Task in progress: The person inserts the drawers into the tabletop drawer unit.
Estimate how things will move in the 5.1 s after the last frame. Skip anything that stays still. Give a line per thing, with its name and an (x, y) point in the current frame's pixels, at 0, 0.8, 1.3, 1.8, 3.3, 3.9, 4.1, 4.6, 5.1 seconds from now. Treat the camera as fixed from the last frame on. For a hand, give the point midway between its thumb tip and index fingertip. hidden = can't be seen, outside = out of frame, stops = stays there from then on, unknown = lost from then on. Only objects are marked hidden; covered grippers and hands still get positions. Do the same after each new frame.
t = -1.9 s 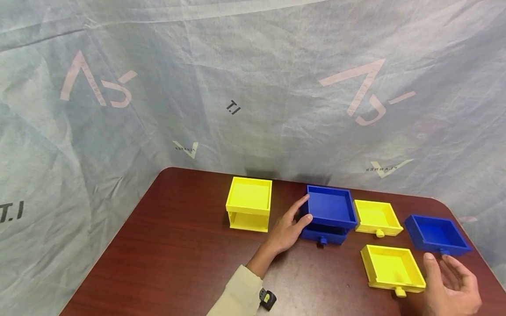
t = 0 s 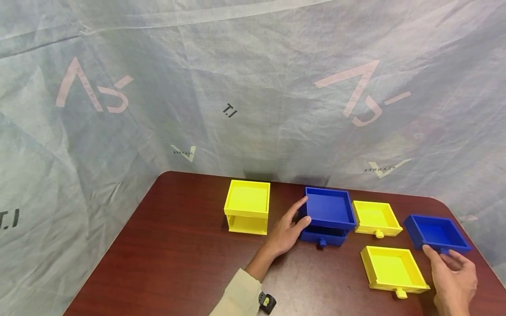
blue drawer with knob: (437, 234) (437, 234) (437, 234) (436, 233) (438, 235) (439, 235) (440, 235) (444, 239) (447, 242)
right hand: (443, 249) (452, 252) (446, 257) (446, 256) (440, 255) (442, 253) (443, 254) (447, 256) (449, 258)

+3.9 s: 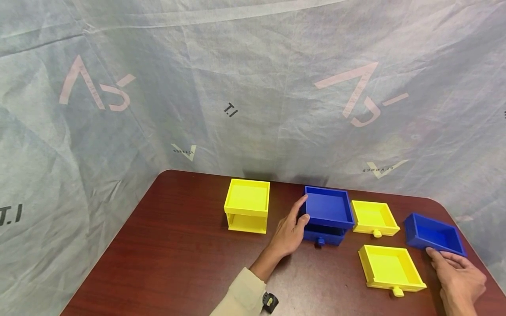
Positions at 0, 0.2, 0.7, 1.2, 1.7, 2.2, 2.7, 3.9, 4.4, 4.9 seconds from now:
blue drawer with knob: (436, 234) (436, 235) (440, 238) (443, 241) (447, 245) (459, 249) (466, 254) (478, 260) (481, 263) (482, 264)
right hand: (438, 252) (439, 253) (443, 255) (445, 258) (452, 262) (459, 267) (468, 272) (481, 280) (486, 284) (486, 287)

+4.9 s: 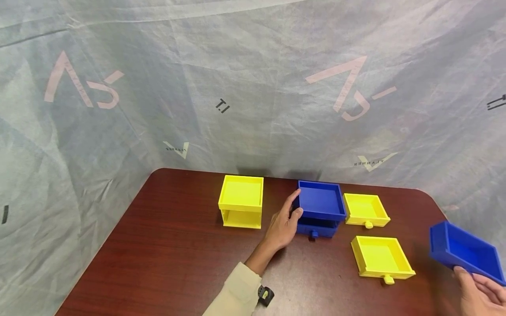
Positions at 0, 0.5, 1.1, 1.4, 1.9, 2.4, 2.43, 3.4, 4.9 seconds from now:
blue drawer with knob: (466, 251) (462, 254) (457, 255) (453, 255) (446, 254) (436, 250) (436, 250) (407, 245) (362, 246)
right hand: (470, 273) (469, 276) (464, 276) (461, 274) (457, 273) (448, 270) (447, 270) (417, 268) (371, 267)

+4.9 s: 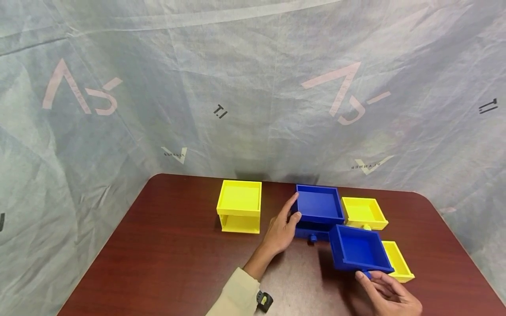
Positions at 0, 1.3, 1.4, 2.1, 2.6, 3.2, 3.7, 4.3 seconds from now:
blue drawer with knob: (361, 249) (338, 250) (337, 250) (334, 247) (330, 244) (328, 243) (325, 243) (322, 240)
right hand: (369, 271) (345, 271) (344, 271) (340, 268) (336, 265) (333, 264) (330, 263) (325, 262)

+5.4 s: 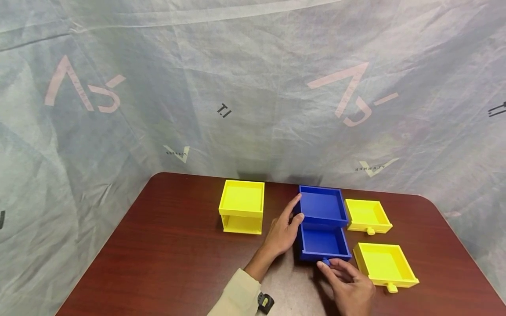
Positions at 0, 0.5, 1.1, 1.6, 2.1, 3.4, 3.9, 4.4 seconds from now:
blue drawer with knob: (324, 242) (324, 243) (324, 241) (324, 239) (323, 238) (323, 234) stops
right hand: (326, 262) (326, 263) (325, 261) (324, 260) (323, 257) (322, 250) (321, 247) (321, 244)

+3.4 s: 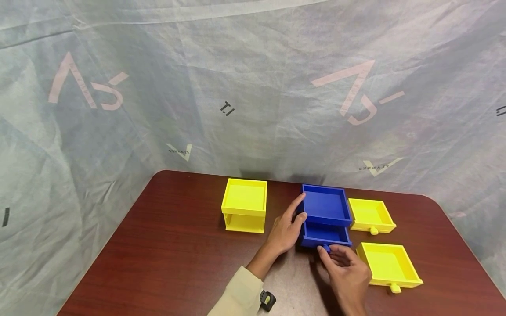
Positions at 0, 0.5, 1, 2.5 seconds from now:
right hand: (326, 250) (324, 247) (324, 244) (323, 236)

